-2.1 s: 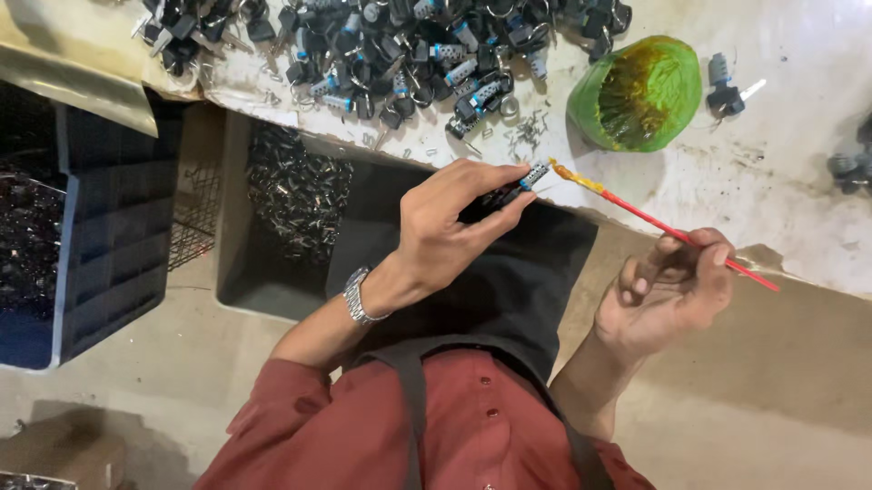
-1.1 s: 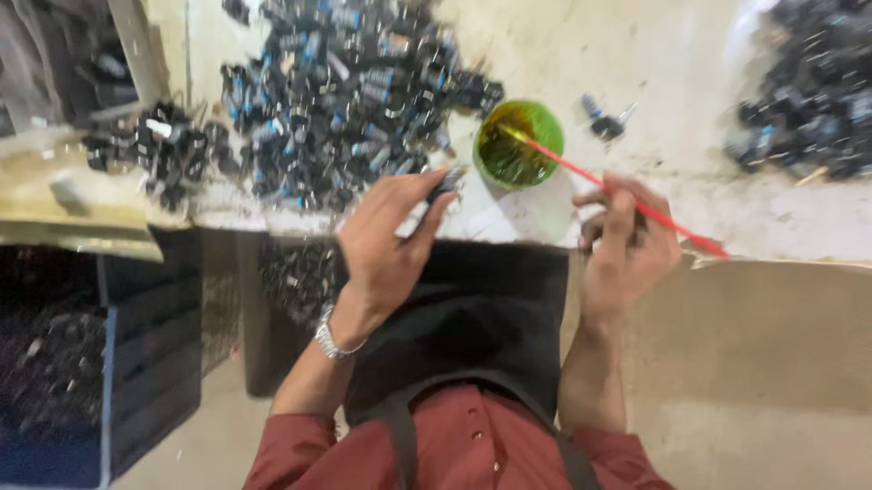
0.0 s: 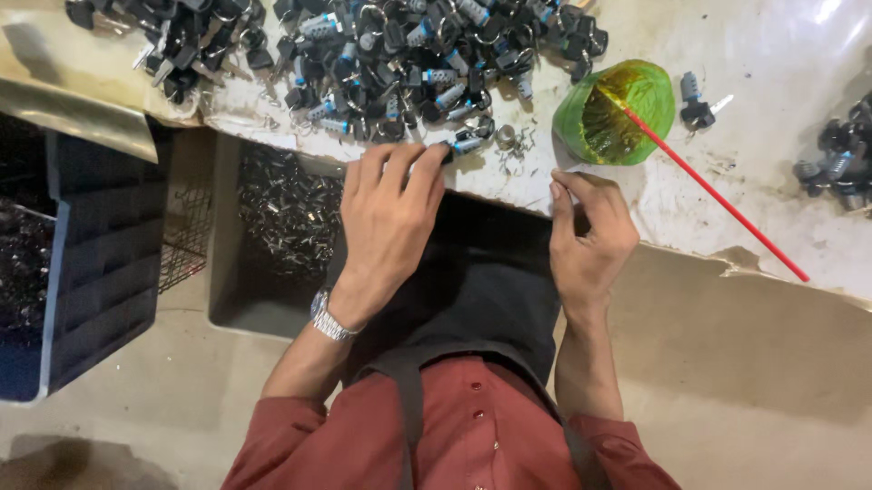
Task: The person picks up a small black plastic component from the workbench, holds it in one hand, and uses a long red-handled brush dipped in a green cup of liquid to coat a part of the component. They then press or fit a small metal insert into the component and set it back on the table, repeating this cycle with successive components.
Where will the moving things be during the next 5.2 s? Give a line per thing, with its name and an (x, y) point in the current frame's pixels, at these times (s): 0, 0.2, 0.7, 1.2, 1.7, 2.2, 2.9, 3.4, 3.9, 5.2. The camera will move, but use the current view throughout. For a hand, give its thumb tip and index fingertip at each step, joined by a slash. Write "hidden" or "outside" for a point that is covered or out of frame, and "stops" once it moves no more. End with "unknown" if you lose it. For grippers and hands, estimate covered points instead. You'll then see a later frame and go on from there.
long red-handled brush: (702, 182) (702, 182) (702, 182) (702, 182) (702, 182) (702, 182) (713, 237) (667, 254) (677, 187) hidden
gray-blue lock cylinder with black key: hidden hidden (445, 136) (486, 193) (514, 215) (522, 241) (491, 223) (497, 219) hidden hidden
gray-blue lock cylinder with black key: hidden hidden hidden (445, 151) (445, 151) (445, 151) (445, 151) (445, 151) (445, 151) (510, 221)
left hand: (434, 178)/(436, 147) (435, 173)/(424, 138) (449, 151)/(431, 128) (480, 215)/(486, 172) (495, 234)/(517, 202) (518, 254)/(521, 226) (502, 232)/(495, 202) (505, 232)/(500, 198) (413, 216)/(399, 187) (481, 243)/(488, 219)
right hand: (553, 185)/(558, 175) (527, 202)/(534, 173) (538, 185)/(538, 173) (527, 182)/(529, 176) (543, 215)/(548, 206) (539, 240)/(554, 234) (771, 268)/(730, 255) (726, 283)/(699, 272) (578, 200)/(577, 197) (535, 216)/(540, 209)

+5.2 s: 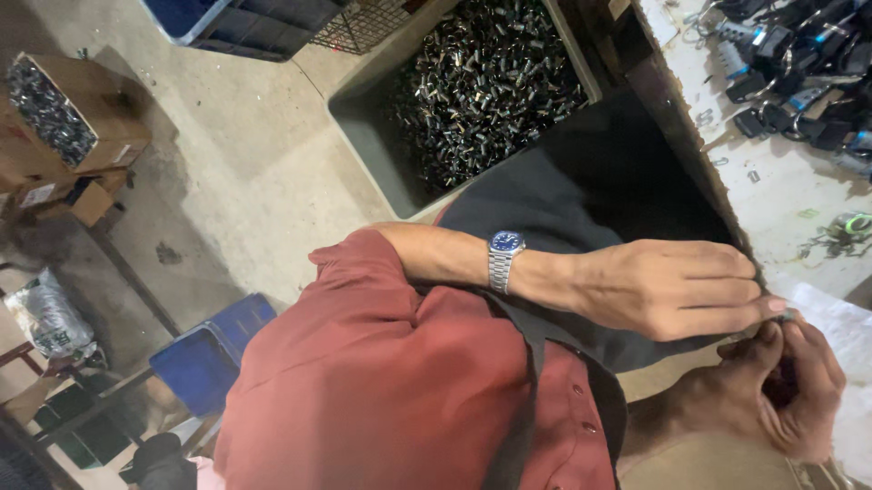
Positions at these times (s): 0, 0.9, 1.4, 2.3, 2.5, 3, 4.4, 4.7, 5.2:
gray-blue lock cylinder with black key: (786, 316) (813, 300) (790, 295) hidden hidden hidden hidden hidden hidden
gray-blue lock cylinder with black key: hidden hidden hidden (870, 186) (852, 234) (782, 284) (787, 287) (805, 269) (768, 342)
left hand: (727, 303)/(779, 297) (795, 311)/(847, 284) (759, 297)/(799, 269) (851, 195)/outside (839, 253)/(854, 223) (765, 293)/(806, 275) (783, 296)/(818, 276) (769, 281)/(864, 259) (762, 351)/(818, 340)
right hand: (777, 324)/(801, 326) outside outside (826, 307)/(854, 309) (822, 302)/(851, 297) (813, 319)/(836, 314) (834, 396)/(818, 381) (771, 352)/(791, 355) (773, 348)/(798, 361)

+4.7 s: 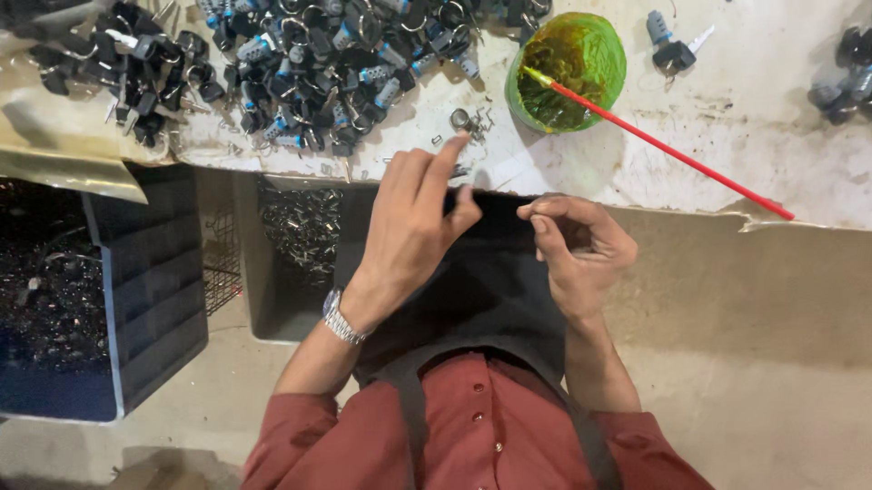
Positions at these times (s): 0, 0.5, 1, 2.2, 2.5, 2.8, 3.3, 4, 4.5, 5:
long red-handled brush: (657, 143) (657, 143) (657, 143) (701, 195) (653, 148) (654, 141) (654, 141) (654, 141) (654, 141) (668, 189)
gray-blue lock cylinder with black key: (456, 174) (491, 232) (486, 221) (445, 209) hidden hidden hidden hidden hidden hidden
gray-blue lock cylinder with black key: hidden hidden hidden hidden hidden (370, 84) (404, 192) (469, 226) (485, 222) (446, 201)
left hand: (463, 195)/(459, 142) (492, 242)/(482, 215) (491, 237)/(483, 202) (448, 219)/(427, 195) (367, 227)/(348, 202) (381, 105)/(370, 70) (409, 206)/(397, 171) (466, 239)/(455, 216) (474, 237)/(464, 214) (460, 207)/(440, 177)
right hand: (537, 216)/(546, 205) (515, 222)/(525, 218) (606, 171)/(639, 161) (766, 217)/(717, 203) (621, 148)/(615, 147) (459, 218)/(461, 184) (445, 207)/(443, 172) (491, 216)/(499, 212) (504, 222)/(523, 214) (746, 211)/(696, 203)

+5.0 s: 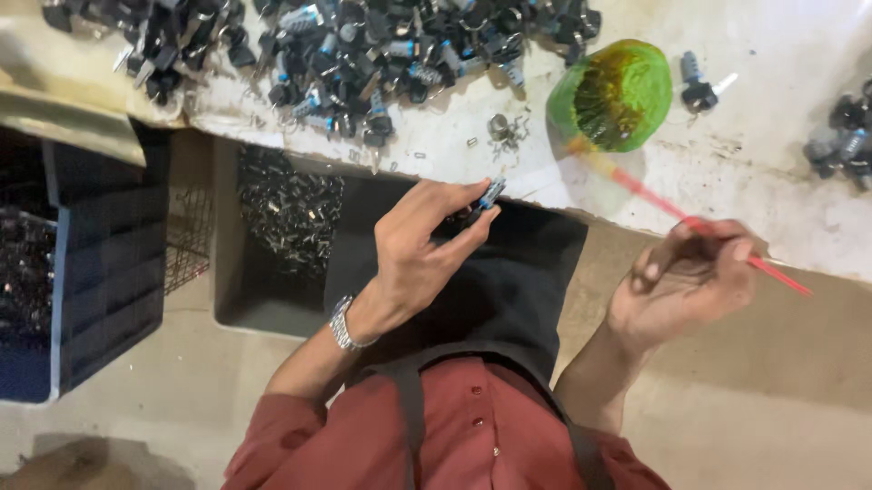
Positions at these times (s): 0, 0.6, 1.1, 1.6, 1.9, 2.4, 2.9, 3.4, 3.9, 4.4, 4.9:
long red-handled brush: (689, 219) (676, 177) (691, 176) (691, 176) (691, 176) (691, 176) (694, 188) (635, 241) (657, 153) (697, 171) (697, 171)
gray-blue lock cylinder with black key: (481, 204) (374, 214) hidden hidden hidden hidden hidden hidden hidden hidden hidden
gray-blue lock cylinder with black key: hidden hidden hidden (386, 123) (496, 226) (507, 232) (481, 222) (487, 210) hidden hidden hidden
gray-blue lock cylinder with black key: hidden hidden hidden hidden hidden hidden hidden hidden hidden (318, 187) (489, 226)
left hand: (492, 212)/(481, 180) (390, 219)/(374, 193) (389, 127)/(374, 111) (388, 135)/(372, 127) (494, 235)/(476, 219) (502, 248)/(485, 254) (491, 236)/(480, 206) (495, 221)/(487, 190) (326, 192)/(308, 162) (342, 177)/(308, 168) (493, 237)/(482, 204)
right hand: (756, 247)/(708, 235) (753, 217)/(715, 191) (495, 207)/(511, 179) (529, 196)/(538, 189) (522, 222)/(532, 221) (523, 233)/(540, 233) (725, 207)/(709, 193) (699, 261)/(671, 258) (624, 188)/(621, 204) (479, 199)/(497, 159) (520, 224)/(530, 218)

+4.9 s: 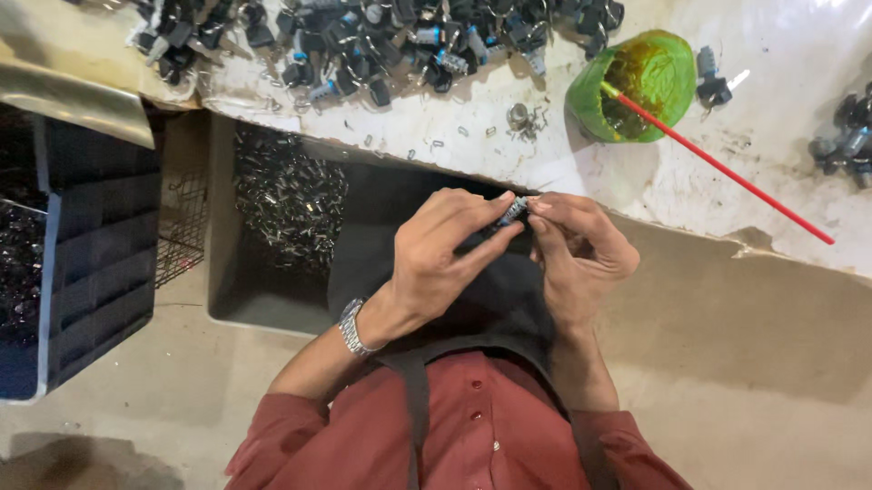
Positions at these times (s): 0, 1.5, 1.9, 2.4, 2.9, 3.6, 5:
long red-handled brush: (715, 163) (690, 216) (684, 225) (710, 169) stops
gray-blue lock cylinder with black key: (507, 215) (498, 176) (503, 186) (336, 184) hidden hidden hidden
gray-blue lock cylinder with black key: hidden hidden hidden hidden hidden (514, 190) (527, 225)
left hand: (511, 226)/(504, 192) (503, 191)/(498, 159) (507, 196)/(499, 167) (361, 201)/(342, 172) (425, 94)/(448, 61) (514, 215)/(514, 173) (518, 240)/(529, 206)
right hand: (536, 215)/(546, 209) (747, 243)/(706, 236) (723, 257)/(691, 247) (729, 199)/(705, 186) (471, 205)/(496, 149) (539, 183)/(543, 179) (536, 224)/(557, 226)

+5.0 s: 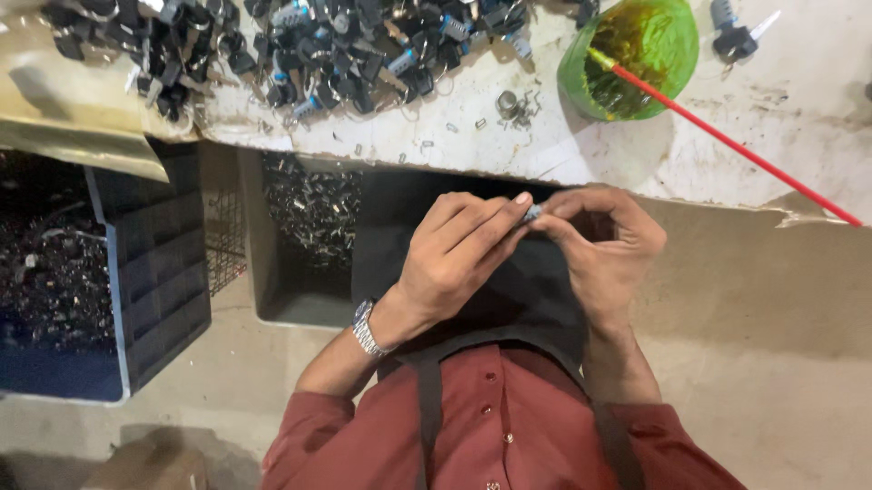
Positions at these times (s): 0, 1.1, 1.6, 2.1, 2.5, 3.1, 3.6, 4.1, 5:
long red-handled brush: (723, 139) (754, 201) (725, 144) (725, 144) (725, 144) (725, 144) (725, 144) (725, 144) (706, 216)
gray-blue lock cylinder with black key: (527, 215) (490, 190) hidden hidden hidden hidden hidden hidden hidden
gray-blue lock cylinder with black key: hidden hidden hidden hidden (418, 68) (504, 180) (523, 215) (514, 223) (509, 183)
left hand: (518, 231)/(521, 198) (492, 203)/(477, 170) (437, 110)/(426, 56) (437, 70)/(426, 51) (423, 105)/(402, 46) (498, 186)/(500, 160) (511, 203)/(531, 197) (502, 216)/(517, 207) (490, 166)/(513, 163)
right hand: (539, 211)/(563, 211) (826, 227)/(791, 198) (487, 178)/(499, 137) (481, 150)/(492, 104) (514, 130)/(506, 106) (560, 183)/(555, 169) (549, 208)/(560, 199) (619, 175)/(633, 164) (769, 233)/(736, 214)

